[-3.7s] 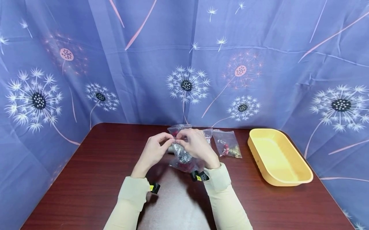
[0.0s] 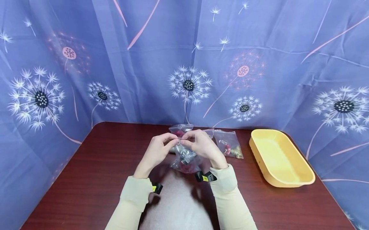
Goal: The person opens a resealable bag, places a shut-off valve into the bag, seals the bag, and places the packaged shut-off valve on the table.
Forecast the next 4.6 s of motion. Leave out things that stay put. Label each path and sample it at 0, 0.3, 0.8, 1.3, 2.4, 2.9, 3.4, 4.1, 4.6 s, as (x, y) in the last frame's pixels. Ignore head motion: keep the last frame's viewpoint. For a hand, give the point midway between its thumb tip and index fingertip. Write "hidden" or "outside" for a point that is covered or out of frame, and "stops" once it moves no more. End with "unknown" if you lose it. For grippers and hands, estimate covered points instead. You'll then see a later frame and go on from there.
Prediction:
right hand: (182, 143) (182, 143) (184, 143) (185, 144) (187, 141) (186, 142) (185, 141) (189, 144) (191, 145)

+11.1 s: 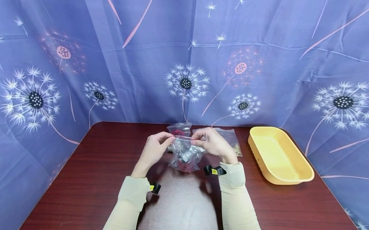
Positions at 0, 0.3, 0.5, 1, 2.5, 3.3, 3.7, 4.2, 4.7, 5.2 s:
right hand: (193, 144) (191, 143) (191, 142) (190, 142) (195, 145) (198, 145) (199, 143) (202, 145) (203, 144) (207, 144)

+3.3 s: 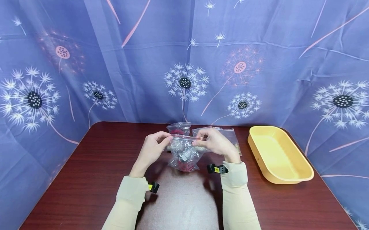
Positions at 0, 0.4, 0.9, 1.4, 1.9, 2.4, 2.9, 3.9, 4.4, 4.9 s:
clear resealable bag containing a silver valve with a red handle: (186, 153) (186, 153) (186, 153) (186, 153) (186, 153) (186, 152) (186, 153) (185, 156) (164, 141) (147, 131)
left hand: (174, 137) (174, 137) (174, 138) (173, 137) (173, 137) (173, 137) (178, 139) (184, 154) (158, 137) (145, 128)
right hand: (197, 145) (198, 143) (201, 145) (202, 143) (206, 144) (209, 142) (197, 149) (188, 158) (168, 143) (152, 130)

